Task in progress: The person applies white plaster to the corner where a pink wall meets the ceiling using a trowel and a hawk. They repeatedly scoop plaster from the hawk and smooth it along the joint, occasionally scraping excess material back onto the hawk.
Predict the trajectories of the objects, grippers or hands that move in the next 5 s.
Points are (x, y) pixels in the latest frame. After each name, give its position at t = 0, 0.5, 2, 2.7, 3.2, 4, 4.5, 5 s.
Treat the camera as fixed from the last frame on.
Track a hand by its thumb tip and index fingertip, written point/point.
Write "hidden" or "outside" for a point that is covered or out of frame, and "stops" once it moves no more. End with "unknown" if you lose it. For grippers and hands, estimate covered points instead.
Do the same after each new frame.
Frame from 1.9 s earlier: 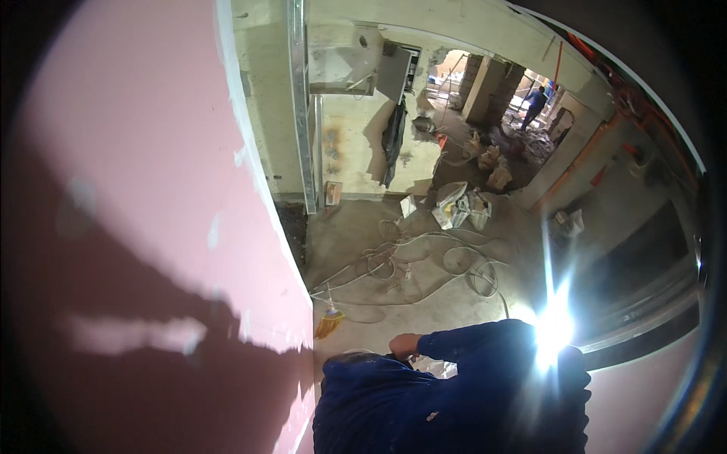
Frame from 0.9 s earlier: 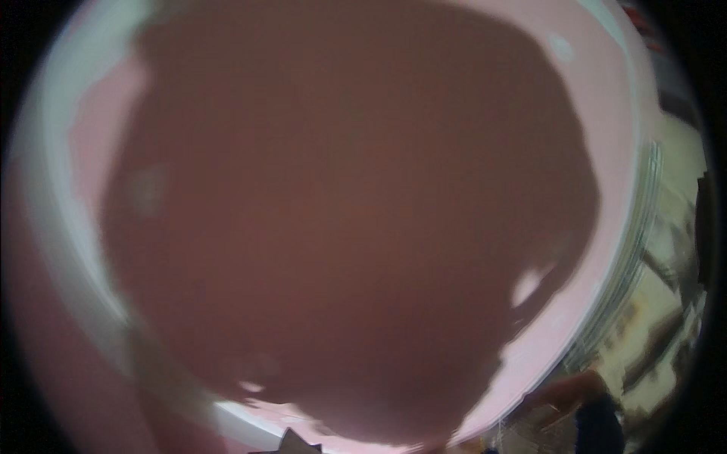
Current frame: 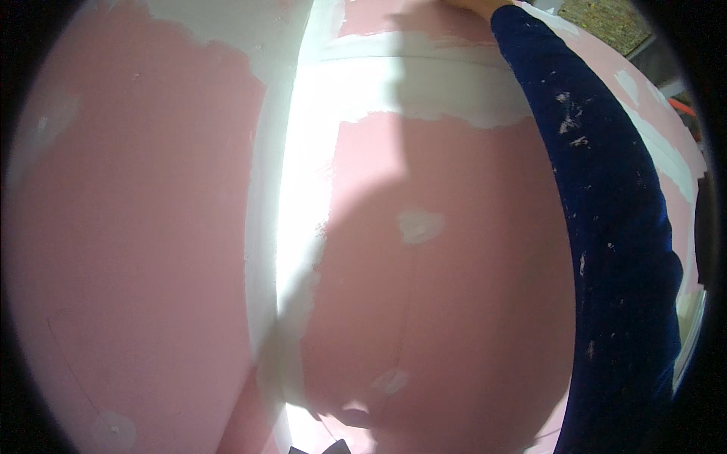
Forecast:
wooden-handled putty knife loaded with plaster: (337, 448) (337, 452) hidden outside outside outside outside outside
dark rectangular metal scraper: (299, 451) outside hidden outside outside outside outside (662, 142)
right hand: outside outside outside outside outside outside outside (681, 168)/(684, 131)

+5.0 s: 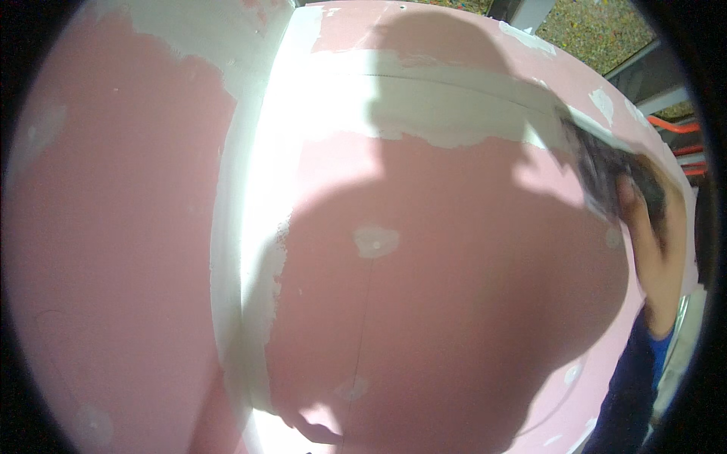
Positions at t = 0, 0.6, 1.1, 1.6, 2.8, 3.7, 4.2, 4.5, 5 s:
wooden-handled putty knife loaded with plaster: outside (309, 450) (316, 448) (326, 450) outside outside outside stops
dark rectangular metal scraper: (608, 173) (428, 16) (458, 16) (487, 18) hidden outside outside outside outside
right hand: (627, 198)/(637, 161) (443, 20)/(435, 18) (443, 11)/(443, 3) outside unknown

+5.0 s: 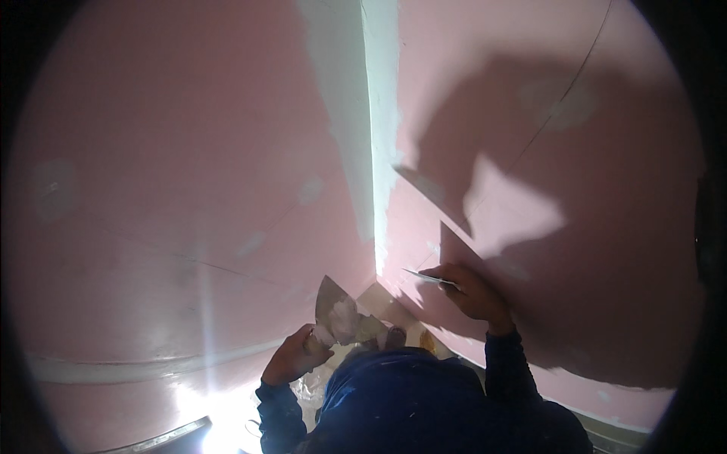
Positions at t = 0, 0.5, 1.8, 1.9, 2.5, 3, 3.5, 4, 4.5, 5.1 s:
wooden-handled putty knife loaded with plaster: (340, 320) (348, 316) (313, 325) (316, 325) (307, 325) (313, 330) (305, 336) (283, 340) (275, 303) (259, 309)
dark rectangular metal scraper: (429, 277) (386, 281) (283, 324) (282, 322) (275, 318) (278, 322) (271, 326) (250, 315) (249, 267) (237, 273)
left hand: (333, 355)/(323, 335) (346, 351)/(340, 336) (315, 357)/(308, 346) (314, 354)/(308, 341) (305, 358)/(300, 356) (309, 366)/(299, 355) (299, 374)/(291, 359) (269, 377)/(263, 356) (242, 328)/(241, 299) (225, 331)/(231, 307)
right hand: (441, 285)/(427, 273) (399, 279)/(394, 279) (335, 215)/(360, 154) (287, 171)/(331, 90) (270, 163)/(315, 88) (316, 215)/(341, 149) (376, 296)/(370, 278) (429, 329)/(422, 315) (431, 355)/(413, 337) (416, 359)/(399, 349)

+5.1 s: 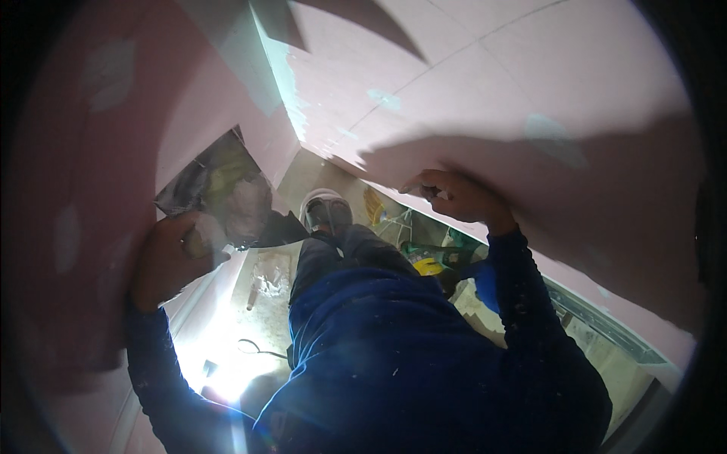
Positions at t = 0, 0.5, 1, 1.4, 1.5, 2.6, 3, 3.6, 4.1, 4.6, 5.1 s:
wooden-handled putty knife loaded with plaster: (244, 210) (226, 221) (225, 235) (216, 247) (214, 258) (256, 223) (267, 311) (279, 315) (308, 335) (303, 340) (309, 340)
dark rectangular metal scraper: (201, 184) (182, 199) (179, 208) (170, 215) (167, 225) (239, 234) (265, 326) (293, 338) (308, 344) stops
left hand: (222, 259)/(213, 228) (220, 277)/(205, 244) (204, 284)/(192, 255) (196, 294)/(182, 264) (194, 300)/(180, 269) (261, 247)/(251, 243) (284, 313)/(274, 312) (292, 323)/(290, 322) (320, 338)/(320, 333) (317, 339)/(317, 341) (320, 342)/(319, 344)
right hand: (429, 197)/(408, 192) (423, 212)/(395, 203) (426, 224)/(405, 211) (425, 230)/(403, 216) (426, 235)/(404, 220) unknown

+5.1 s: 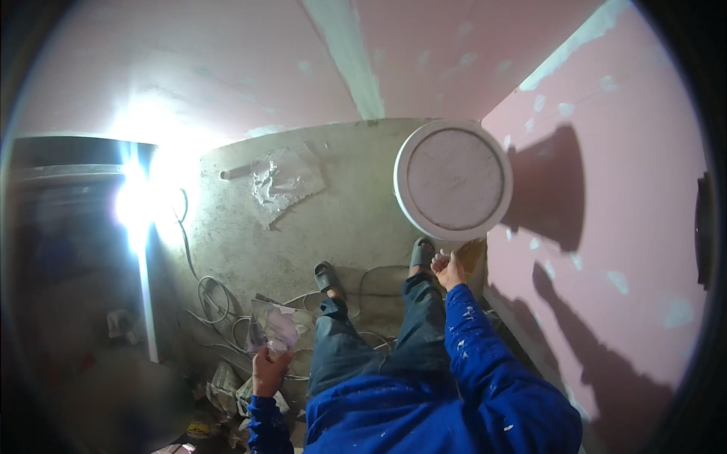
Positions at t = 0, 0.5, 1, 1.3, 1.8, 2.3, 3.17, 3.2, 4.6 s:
wooden-handled putty knife loaded with plaster: (277, 329) (305, 307) (334, 287) (326, 285) (315, 278) (302, 275) (289, 281) (289, 281) (274, 215)
dark rectangular metal scraper: (257, 331) (287, 304) (315, 289) (308, 287) (298, 280) (286, 281) (275, 283) (276, 285) (262, 222)
stack of two green and yellow buckets with white lids: (452, 182) (452, 182) (452, 182) (452, 182) (452, 182) (448, 224) (506, 262) stops
left hand: (288, 353)/(282, 350) (309, 325)/(306, 322) (334, 303)/(332, 300) (326, 301)/(325, 298) (316, 294)/(315, 291) (307, 289)/(306, 289) (297, 293)/(296, 291) (297, 293)/(295, 291) (290, 226)/(281, 230)
right hand: (456, 250)/(442, 251) (449, 224)/(438, 214) (454, 215)/(445, 207) (450, 212)/(443, 206) (435, 218)/(428, 212) (400, 250)/(398, 243) (346, 306)/(341, 310) (338, 308)/(334, 314) (395, 183)/(395, 183)

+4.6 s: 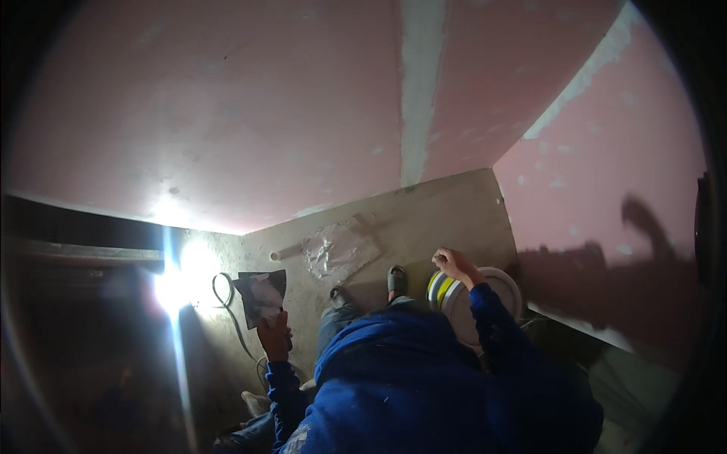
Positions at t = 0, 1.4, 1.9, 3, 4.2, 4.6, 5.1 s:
wooden-handled putty knife loaded with plaster: (265, 297) (648, 232) (658, 235) (615, 230) (638, 244) (636, 243) (631, 244)
dark rectangular metal scraper: (249, 303) (672, 283) (652, 269) (618, 252) (627, 255) (624, 252) (619, 252)
left hand: (282, 312)/(274, 315) (644, 247)/(637, 229) (656, 246)/(646, 241) (609, 227)/(603, 225) (624, 245)/(622, 245) (621, 243)/(621, 243) (617, 244)/(617, 243)
right hand: (433, 259)/(437, 259) (667, 294)/(667, 285) (648, 272)/(644, 265) (620, 256)/(613, 256) (621, 170)/(619, 174) (619, 169)/(615, 171) (614, 164)/(612, 170)

